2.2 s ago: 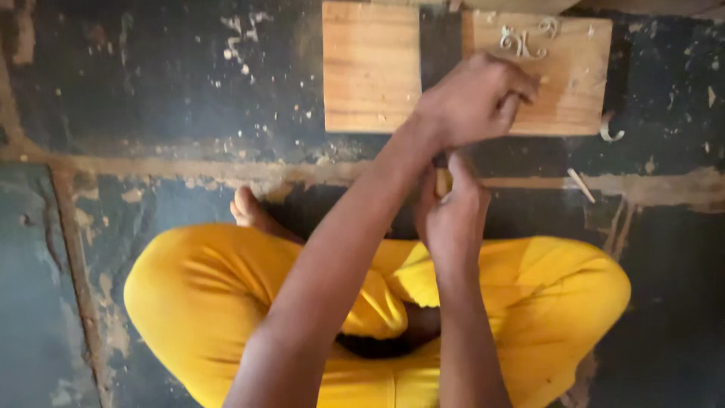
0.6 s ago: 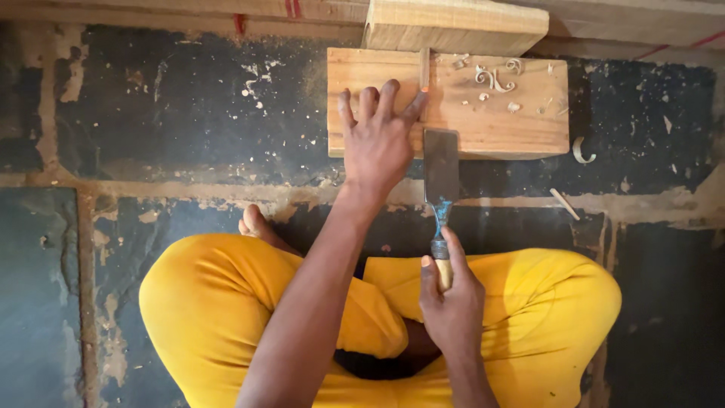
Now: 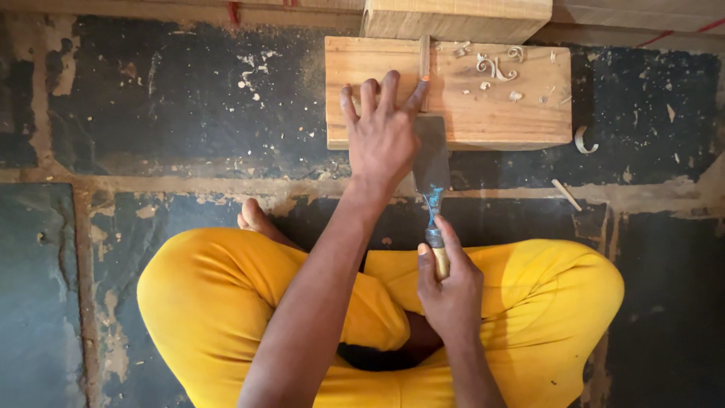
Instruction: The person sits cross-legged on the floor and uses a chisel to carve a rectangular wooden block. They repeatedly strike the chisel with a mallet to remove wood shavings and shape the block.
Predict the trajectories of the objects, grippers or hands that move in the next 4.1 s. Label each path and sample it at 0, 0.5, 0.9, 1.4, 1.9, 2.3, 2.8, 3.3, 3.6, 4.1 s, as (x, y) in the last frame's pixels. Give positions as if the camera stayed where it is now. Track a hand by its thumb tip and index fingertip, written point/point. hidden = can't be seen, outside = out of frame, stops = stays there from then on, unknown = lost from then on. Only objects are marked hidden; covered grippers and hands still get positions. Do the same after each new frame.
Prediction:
wide chisel with wooden handle: (433, 195) (433, 197) (433, 197) (433, 194) (427, 148) (428, 126) (424, 82) (431, 126) (480, 146) (530, 187)
large curled wood shaving: hidden hidden hidden hidden hidden hidden (414, 69) (414, 69) (393, 72) hidden
left hand: (400, 123)/(422, 83) (393, 123)/(422, 85) (393, 124)/(422, 83) (395, 123)/(421, 82) (475, 175)/(523, 175) (485, 155)/(520, 151) (500, 87)/(513, 86) (358, 81)/(367, 64) (396, 97)/(385, 53) (383, 80)/(379, 71)
right hand: (422, 248)/(436, 221) (423, 248)/(435, 221) (423, 247)/(436, 220) (426, 241)/(437, 211) (422, 242)/(431, 215) (418, 215)/(430, 191) (417, 169)/(425, 146) (419, 166)/(433, 133) (466, 191)/(480, 159) (515, 239)/(531, 193)

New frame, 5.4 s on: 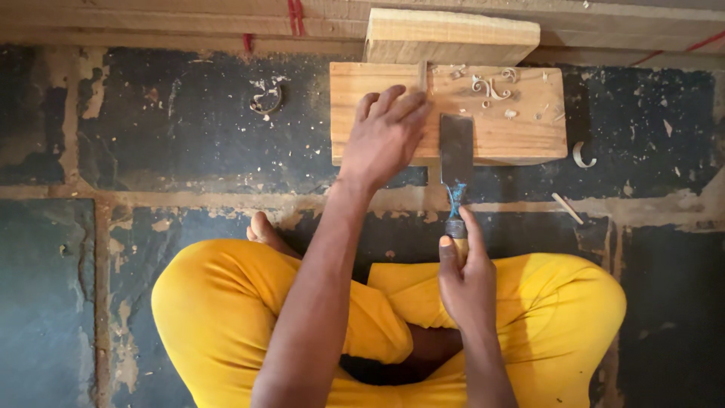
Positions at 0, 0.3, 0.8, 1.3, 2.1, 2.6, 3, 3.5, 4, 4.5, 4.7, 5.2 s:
wide chisel with wooden handle: (457, 192) (456, 191) (457, 191) (452, 198) (434, 204) (433, 204) (436, 202) (430, 160) (430, 115) (481, 172) (459, 202) (435, 203)
left hand: (420, 128)/(428, 101) (418, 132)/(426, 114) (412, 132)/(416, 114) (421, 128)/(423, 105) (403, 130)/(423, 106) (399, 131)/(422, 105) (398, 132)/(421, 103) (482, 183)/(512, 173) (487, 139)/(506, 133) (400, 127)/(421, 98) (405, 136)/(426, 107) (408, 130)/(425, 108)
right hand: (445, 239)/(463, 209) (443, 238)/(461, 208) (438, 240)/(464, 205) (439, 247)/(460, 218) (424, 255)/(439, 226) (425, 254)/(440, 225) (434, 251)/(442, 225) (431, 252)/(441, 232) (427, 205)/(439, 181) (459, 225)/(482, 192) (448, 259)/(464, 227) (430, 250)/(441, 223)

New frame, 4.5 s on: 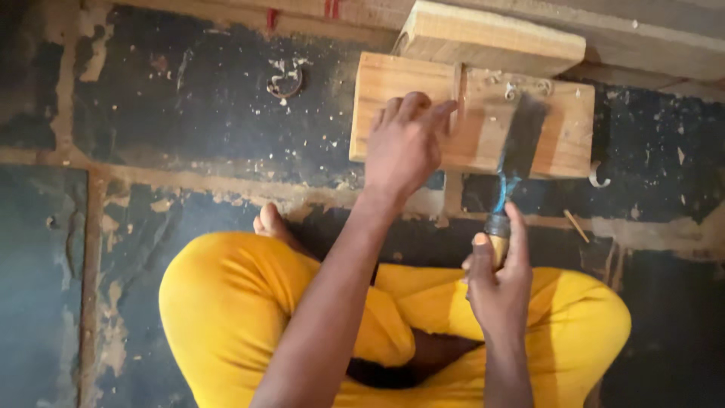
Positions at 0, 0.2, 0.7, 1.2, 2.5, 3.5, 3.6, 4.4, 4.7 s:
wide chisel with wooden handle: (506, 185) (480, 213) (458, 213) (459, 214) (449, 160) (460, 144) (476, 159) (465, 216) (461, 213)
left hand: (428, 131)/(453, 103) (431, 140)/(456, 112) (434, 135)/(454, 112) (431, 134)/(453, 112) (509, 190)/(525, 188) (406, 111)/(418, 96) (411, 118)/(427, 99) (436, 126)/(454, 98) (428, 128)/(451, 101)
right hand: (480, 238)/(505, 204) (465, 270)/(483, 239) (449, 262)/(461, 234) (450, 263)/(462, 234) (438, 250)/(452, 225) (449, 192)/(464, 159) (458, 208)/(473, 178) (451, 270)/(468, 242) (449, 266)/(465, 238)

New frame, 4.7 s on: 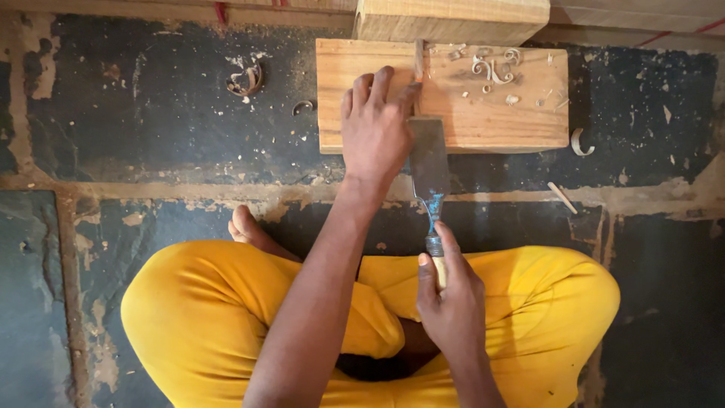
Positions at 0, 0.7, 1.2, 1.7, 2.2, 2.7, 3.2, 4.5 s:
wide chisel with wooden handle: (433, 201) (433, 201) (435, 201) (424, 157) (428, 147) (425, 92) (429, 131) (437, 203)
left hand: (394, 114)/(415, 83) (394, 114)/(414, 85) (391, 115)/(412, 85) (476, 177)/(515, 159) (494, 173)/(517, 178) (494, 107)/(505, 115) (377, 88)/(392, 61) (402, 116)/(422, 98)
right hand: (423, 257)/(438, 226) (424, 257)/(439, 226) (427, 254)/(439, 225) (428, 252)/(438, 226) (420, 242)/(435, 212) (416, 180)/(431, 149) (422, 181)/(437, 146) (428, 255)/(440, 226)

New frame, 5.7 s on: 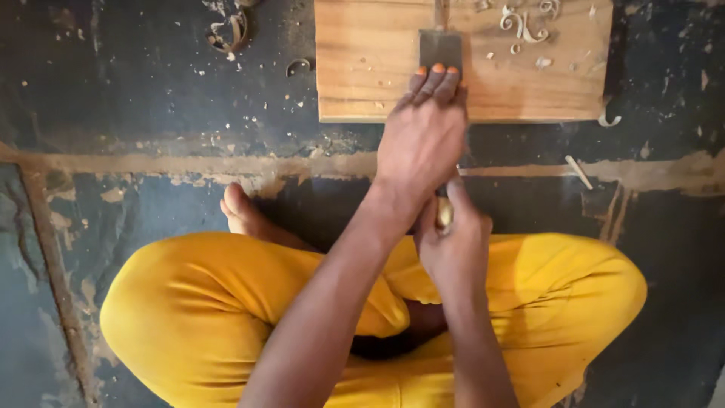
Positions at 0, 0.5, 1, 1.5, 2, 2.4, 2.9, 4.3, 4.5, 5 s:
wide chisel with wooden handle: (443, 125) (448, 106) (466, 177) (445, 169) (440, 104) (445, 94) (458, 158) (434, 178) stops
thin wooden strip: (441, 16) (437, 25) (433, 33) (436, 22) outside (431, 9) (425, 24) stops
left hand: (450, 117)/(453, 90) (405, 92)/(420, 43) (392, 78)/(433, 30) (406, 68)/(436, 22) (440, 92)/(446, 59) (425, 77)/(440, 27) (420, 87)/(428, 51) (396, 78)/(423, 44) stops
right hand: (428, 198)/(443, 166) (433, 156)/(448, 122) (451, 229)/(468, 198) (433, 223)/(447, 188) (427, 167)/(439, 133) (433, 152)/(452, 114) (444, 212)/(462, 181) (425, 235)/(439, 202) stops

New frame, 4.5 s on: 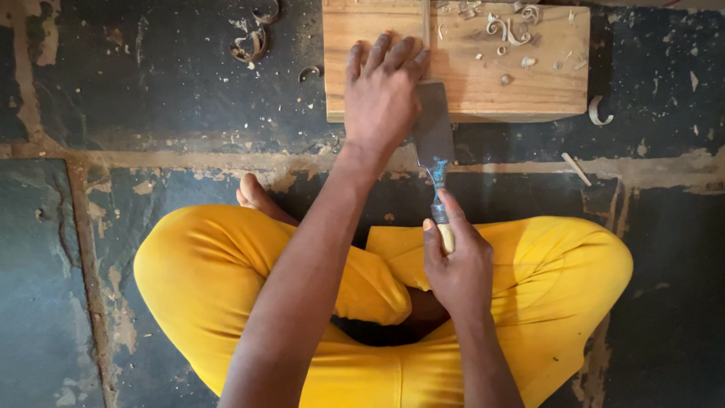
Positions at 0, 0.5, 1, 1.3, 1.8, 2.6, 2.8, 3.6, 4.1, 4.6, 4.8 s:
wide chisel with wooden handle: (437, 169) (436, 170) (437, 166) (433, 159) (436, 108) (443, 100) (476, 120) (458, 159) (443, 166) (438, 162) (438, 161)
left hand: (398, 81)/(424, 50) (399, 80)/(424, 50) (400, 77)/(424, 47) (460, 155)/(496, 138) (487, 135)/(517, 127) (399, 69)/(422, 50) (408, 71)/(419, 45) (414, 81)/(421, 55) (401, 77)/(424, 49) stops
right hand: (428, 222)/(440, 190) (427, 223)/(441, 190) (427, 219)/(441, 188) (426, 219)/(439, 189) (423, 200)/(437, 171) (432, 151)/(451, 119) (452, 176)/(478, 139) (441, 212)/(463, 178) (435, 220)/(449, 187) (429, 217)/(443, 184) (429, 216)/(443, 184)

